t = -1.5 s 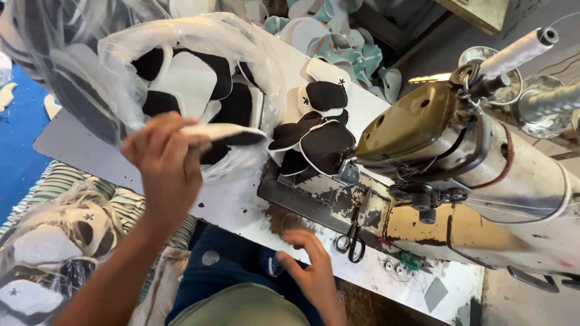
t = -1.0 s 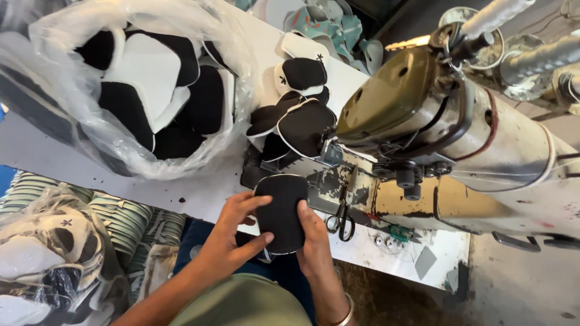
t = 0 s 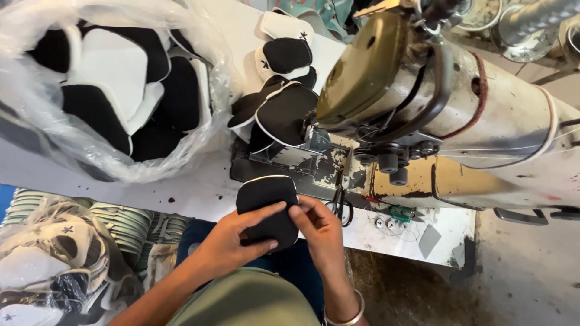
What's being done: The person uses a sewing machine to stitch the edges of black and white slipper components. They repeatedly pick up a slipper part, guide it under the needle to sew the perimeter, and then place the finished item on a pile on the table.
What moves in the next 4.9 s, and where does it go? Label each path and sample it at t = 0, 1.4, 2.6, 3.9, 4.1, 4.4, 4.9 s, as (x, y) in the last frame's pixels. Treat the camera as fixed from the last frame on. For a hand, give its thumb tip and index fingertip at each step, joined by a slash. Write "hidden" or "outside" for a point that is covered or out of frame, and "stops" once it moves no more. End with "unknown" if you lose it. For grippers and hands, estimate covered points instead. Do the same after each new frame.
black and white slipper piece: (267, 212) (283, 126) (267, 146) (296, 108) (295, 112) (287, 111) (287, 111)
sewing machine reverse lever: (520, 216) (520, 216) (520, 216) (506, 224) (508, 218) (523, 217) (523, 217)
left hand: (274, 247)/(283, 205) (283, 155)/(305, 111) (271, 173)/(268, 157) (301, 132)/(306, 116) (283, 155)/(286, 129) (249, 185)/(252, 173) (251, 187)/(253, 178)
right hand: (294, 213)/(291, 201) (301, 161)/(315, 165) (310, 149)/(323, 161) (459, 203)/(482, 213) (468, 199)/(492, 208) (441, 168)/(438, 166) (443, 135)/(445, 129)

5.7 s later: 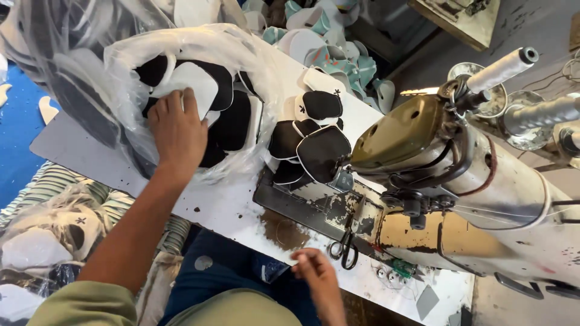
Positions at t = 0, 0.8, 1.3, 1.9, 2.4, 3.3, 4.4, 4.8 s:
black and white slipper piece: (188, 88) (280, 243) (281, 242) (286, 247) (314, 218) (319, 177) (312, 154) (310, 163)
left hand: (205, 122)/(191, 95) (271, 227)/(263, 190) (282, 233)/(287, 221) (289, 268)/(299, 249) (326, 245)/(331, 213) (317, 201)/(331, 170) (326, 186)/(320, 149) (302, 173)/(298, 153)
right hand: (304, 255)/(299, 256) (302, 244)/(298, 237) (297, 255)/(290, 256) (310, 252)/(307, 242) (333, 214)/(332, 213) (329, 203)/(342, 210) (337, 192)/(348, 203) (333, 192)/(349, 203)

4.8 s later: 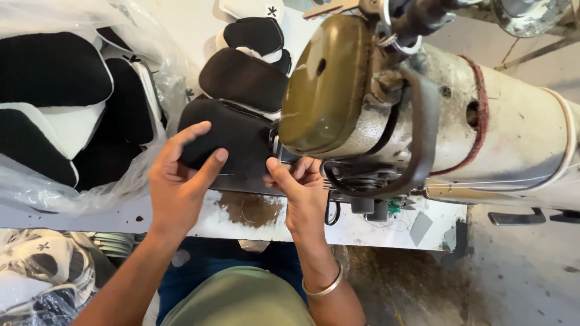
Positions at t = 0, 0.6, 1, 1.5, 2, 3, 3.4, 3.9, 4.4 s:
black and white slipper piece: (227, 140) (237, 158) (236, 153) (243, 125) (238, 134) stops
black and white slipper piece: (52, 68) (52, 68) (52, 68) (52, 68) (52, 68) (229, 222) (233, 228) (238, 224) (244, 232)
sewing machine reverse lever: (517, 217) (517, 217) (517, 217) (517, 217) (494, 234) (524, 234) stops
left hand: (221, 156)/(208, 129) (248, 192)/(243, 172) (255, 190)/(251, 168) (263, 164)/(258, 139) (147, 138)/(137, 126) (207, 220)/(178, 187) (224, 243)/(228, 214) (213, 262)/(235, 225) (249, 267)/(256, 237)
right hand: (275, 164)/(300, 172) (282, 164)/(302, 178) (275, 166)/(295, 178) (347, 184)/(365, 192) (466, 224)/(495, 234) (241, 242)/(237, 227) (257, 247)/(248, 238) (261, 252)/(262, 247) (271, 238)/(267, 225)

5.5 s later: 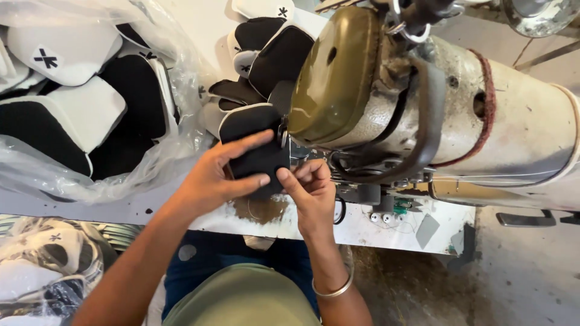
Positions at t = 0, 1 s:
black and white slipper piece: (255, 149) (247, 130)
left hand: (265, 182)/(270, 134) (266, 155)/(253, 105)
right hand: (283, 174)/(301, 175) (291, 158)/(305, 174)

